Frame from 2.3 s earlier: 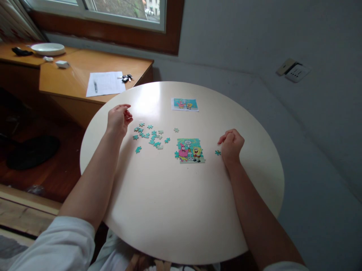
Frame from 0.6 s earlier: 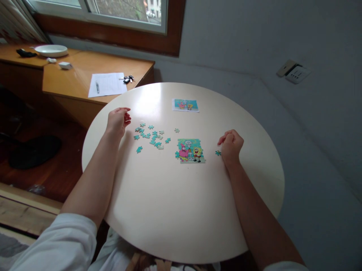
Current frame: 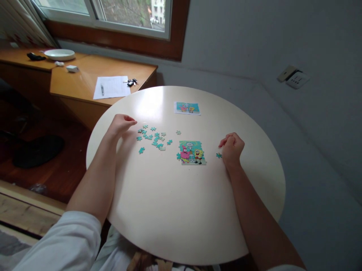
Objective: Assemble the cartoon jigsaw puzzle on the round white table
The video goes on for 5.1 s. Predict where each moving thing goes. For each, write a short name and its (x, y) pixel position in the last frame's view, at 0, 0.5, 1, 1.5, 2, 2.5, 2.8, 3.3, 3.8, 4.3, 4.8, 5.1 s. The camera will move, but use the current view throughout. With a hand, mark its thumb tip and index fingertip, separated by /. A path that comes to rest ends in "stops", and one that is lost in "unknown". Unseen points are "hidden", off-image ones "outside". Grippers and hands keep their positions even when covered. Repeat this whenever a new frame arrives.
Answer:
left hand: (138, 123)/(135, 122) (143, 132)/(140, 131) (140, 129)/(138, 129) (144, 135)/(143, 133) (144, 135)/(145, 132) (147, 133)/(144, 134) (148, 130)/(145, 131) (146, 128)/(146, 127) (144, 129)/(147, 127) (146, 125)/(146, 124) (142, 123)/(139, 122) (144, 123)/(139, 125)

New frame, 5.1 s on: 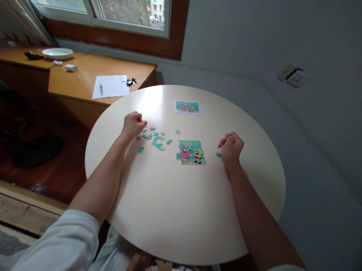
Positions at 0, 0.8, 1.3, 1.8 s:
left hand: (143, 122)/(138, 124) (146, 124)/(142, 126) (169, 131)/(170, 131) (176, 140)/(178, 143)

